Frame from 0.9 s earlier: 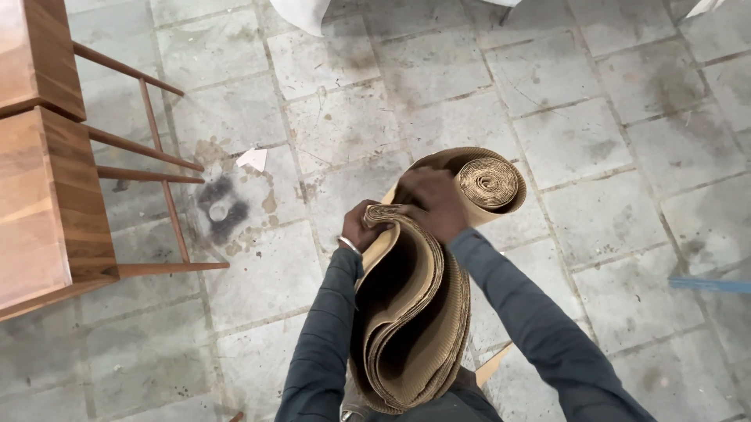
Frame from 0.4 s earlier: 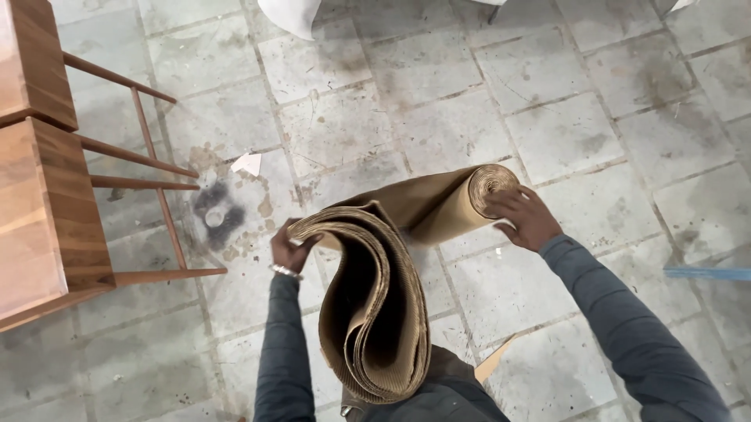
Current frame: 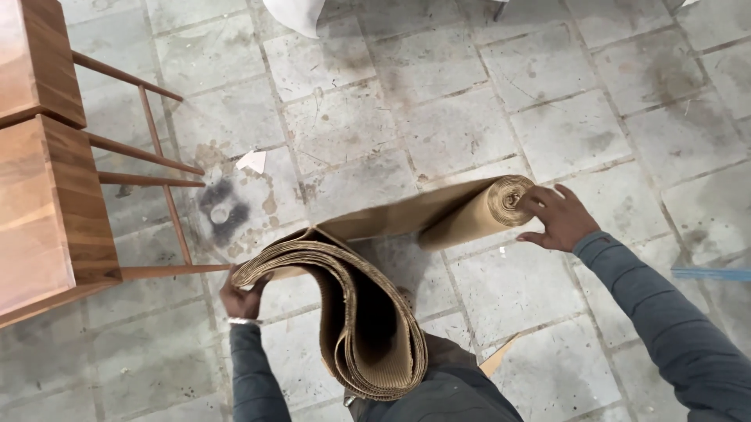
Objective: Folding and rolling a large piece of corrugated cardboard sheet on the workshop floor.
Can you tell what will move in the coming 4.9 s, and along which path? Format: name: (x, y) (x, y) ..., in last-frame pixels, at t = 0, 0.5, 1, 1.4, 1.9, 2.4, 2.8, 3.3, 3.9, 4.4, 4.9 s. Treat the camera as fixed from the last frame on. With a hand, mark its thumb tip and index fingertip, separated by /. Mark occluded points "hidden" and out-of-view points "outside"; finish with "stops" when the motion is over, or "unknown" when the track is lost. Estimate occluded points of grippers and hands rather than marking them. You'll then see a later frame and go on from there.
brown corrugated cardboard sheet roll: (370, 270) (357, 278) (366, 276) (372, 273) (354, 285) (353, 279) (358, 271) (360, 268) (372, 259) (380, 261) (375, 275)
left hand: (270, 272)/(251, 260) (231, 319)/(208, 316) (234, 362)/(212, 362) (250, 358)/(230, 356) (236, 374)/(215, 372) (233, 375)/(214, 370) (232, 374)/(214, 369) (234, 374)/(217, 369) (233, 374)/(215, 370) (231, 376)/(214, 370) (222, 376)/(207, 368)
right hand: (522, 231)/(516, 200) (536, 233)/(543, 197) (540, 226)/(545, 212) (305, 372)/(254, 347) (229, 373)/(206, 361) (251, 359)/(238, 338) (257, 356)/(254, 328) (299, 322)/(290, 301) (334, 304)/(326, 283) (360, 298)/(358, 273) (386, 287)/(388, 265)

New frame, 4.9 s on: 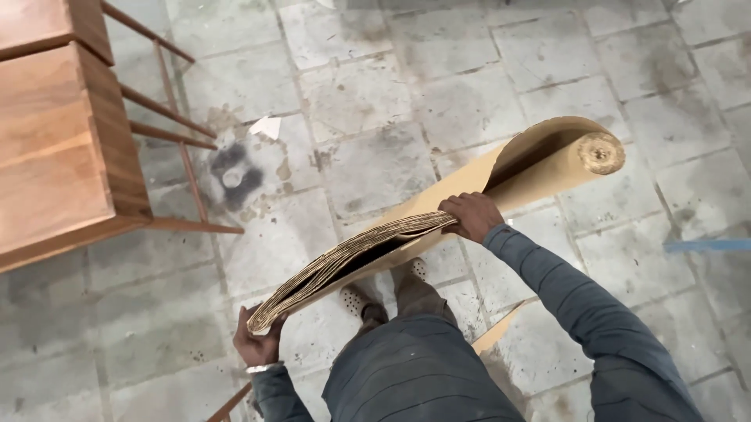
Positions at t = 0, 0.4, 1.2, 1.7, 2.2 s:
brown corrugated cardboard sheet roll: (434, 217) (429, 217) (450, 219) (459, 220) (459, 221)
left hand: (284, 311)/(267, 304) (278, 313)/(258, 305) (437, 226)/(439, 216) stops
right hand: (441, 231)/(443, 210) (442, 235)/(442, 212) (453, 233)/(448, 209) (501, 230)/(476, 180) (460, 230)/(452, 208)

